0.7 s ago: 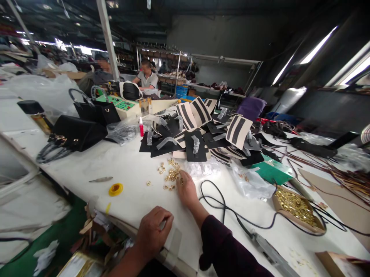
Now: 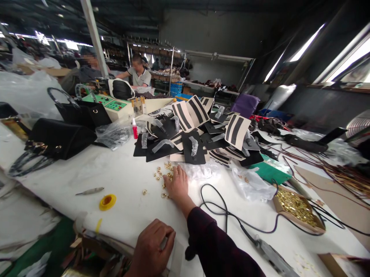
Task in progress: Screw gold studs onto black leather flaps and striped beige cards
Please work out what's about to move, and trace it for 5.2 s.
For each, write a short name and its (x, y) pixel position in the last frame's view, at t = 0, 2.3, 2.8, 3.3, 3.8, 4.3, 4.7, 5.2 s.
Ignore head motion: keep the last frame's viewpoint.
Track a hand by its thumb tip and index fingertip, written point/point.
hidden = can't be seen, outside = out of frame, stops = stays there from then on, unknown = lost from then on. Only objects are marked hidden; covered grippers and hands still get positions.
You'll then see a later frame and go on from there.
pile of gold studs: (166, 175) hidden (159, 173) (162, 171) (157, 173) stops
right hand: (165, 176)/(173, 167) (219, 250)/(221, 239) (219, 253)/(214, 248) (220, 259)/(215, 257) outside/(297, 273) outside/(278, 260) (176, 211)/(174, 210) (152, 186)/(152, 186)

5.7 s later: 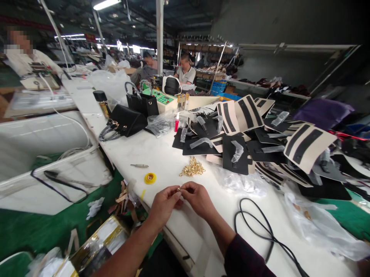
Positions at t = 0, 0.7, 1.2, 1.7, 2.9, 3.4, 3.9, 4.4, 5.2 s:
small hand screwdriver with pale handle: (140, 165) (138, 165) (184, 163) (196, 187) (189, 196) (175, 174) (156, 175) (160, 173) (166, 185)
gold stud: (179, 189) (178, 191) (178, 193) (183, 196) (185, 198) (169, 203) (153, 194) (153, 190) (155, 191)
left hand: (181, 191)/(181, 187) (179, 195)/(181, 199) (181, 195)/(179, 189) (186, 198)/(181, 191) (185, 201)/(183, 197) (169, 203)/(168, 199) (155, 195)/(154, 194) (154, 193)/(154, 190) (156, 193)/(155, 191)
right hand: (182, 191)/(181, 192) (141, 168)/(141, 165) (184, 166)/(184, 161) (196, 192)/(194, 186) (187, 203)/(185, 192) (174, 176)/(173, 171) (153, 177)/(152, 172) (159, 173)/(158, 171) (167, 182)/(165, 184)

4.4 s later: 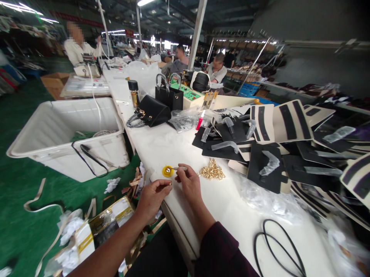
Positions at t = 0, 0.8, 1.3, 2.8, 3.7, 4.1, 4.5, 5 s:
small hand screwdriver with pale handle: (180, 168) (185, 182) (185, 183) (242, 184) (177, 170) (190, 181) (200, 192) (199, 194)
gold stud: (171, 183) (172, 185) (173, 186) hidden hidden (181, 188) stops
gold stud: hidden hidden hidden hidden (176, 204) (176, 199) (182, 198) (182, 199)
left hand: (172, 187)/(171, 184) (173, 188)/(172, 185) (174, 187)/(172, 185) (208, 184)/(204, 182) (180, 206)/(176, 202) (180, 200)/(176, 194) (185, 200)/(179, 198) (185, 201)/(178, 198)
right hand: (180, 168)/(178, 166) (187, 179)/(185, 180) (187, 180)/(184, 182) (243, 182)/(235, 184) (174, 170)/(172, 166) (196, 178)/(192, 178) (205, 186)/(200, 191) (204, 187)/(200, 193)

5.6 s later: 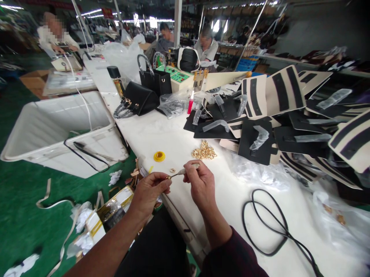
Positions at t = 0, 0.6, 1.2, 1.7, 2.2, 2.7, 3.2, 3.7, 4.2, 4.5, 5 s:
small hand screwdriver with pale handle: (184, 171) (212, 159) (228, 155) (228, 156) (204, 160) (194, 164) (193, 169) (193, 171) (193, 171) (202, 167) (228, 160)
gold stud: hidden hidden hidden (197, 156) (183, 171) (174, 174) (177, 177) (178, 179) (178, 178) (178, 177) (178, 174)
left hand: (172, 179)/(167, 178) (170, 174)/(170, 175) (189, 159)/(191, 154) (195, 159)/(196, 160) (186, 173)/(181, 176) (177, 179)/(175, 176) (178, 180)/(174, 179) (177, 180)/(174, 178) (177, 180)/(175, 177) (179, 179)/(176, 177) (183, 184)/(183, 185)
right hand: (188, 164)/(185, 170) (218, 154)/(214, 161) (230, 154)/(226, 159) (229, 154)/(225, 159) (212, 155)/(207, 161) (200, 158)/(196, 162) (199, 162)/(195, 168) (196, 163)/(194, 170) (196, 164)/(193, 171) (206, 160)/(203, 167) (227, 154)/(224, 160)

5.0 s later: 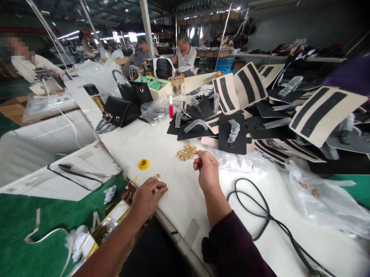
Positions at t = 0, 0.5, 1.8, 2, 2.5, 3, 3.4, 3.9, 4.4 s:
small hand screwdriver with pale handle: (201, 156) (206, 156) (203, 149) (186, 158) (174, 165) (172, 166) (170, 167) stops
gold stud: hidden hidden hidden (166, 177) (158, 178) (160, 178) (160, 178) (160, 177) (157, 176)
left hand: (166, 187)/(166, 189) (164, 177)/(164, 172) (180, 169)/(174, 171) (165, 176)/(165, 170) (155, 178)/(159, 180) (162, 182)/(163, 182) (161, 181)/(164, 182) (160, 180)/(164, 179) (158, 178)/(162, 177)
right hand: (199, 151)/(198, 157) (210, 152)/(208, 156) (206, 148)/(203, 152) (191, 151)/(188, 155) (178, 157)/(175, 162) (177, 158)/(175, 164) (174, 159)/(172, 165) stops

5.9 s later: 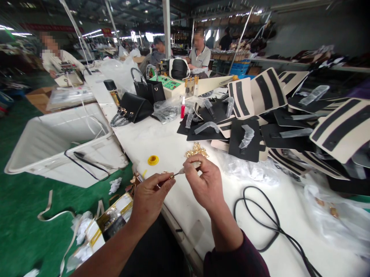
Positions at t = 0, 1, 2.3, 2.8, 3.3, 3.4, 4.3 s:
small hand screwdriver with pale handle: (186, 169) (209, 160) (211, 158) (157, 154) stops
gold stud: hidden hidden (178, 156) (151, 205) (144, 212) (144, 213) (146, 208)
left hand: (174, 180)/(174, 175) (170, 183)/(169, 185) (179, 157)/(179, 155) (148, 204)/(151, 200) (142, 210)/(148, 206) (141, 210)/(148, 207) (142, 205)/(146, 207)
right hand: (187, 164)/(186, 171) (211, 158)/(210, 160) (213, 155)/(210, 157) (153, 153)/(153, 154) (151, 156)/(152, 155) stops

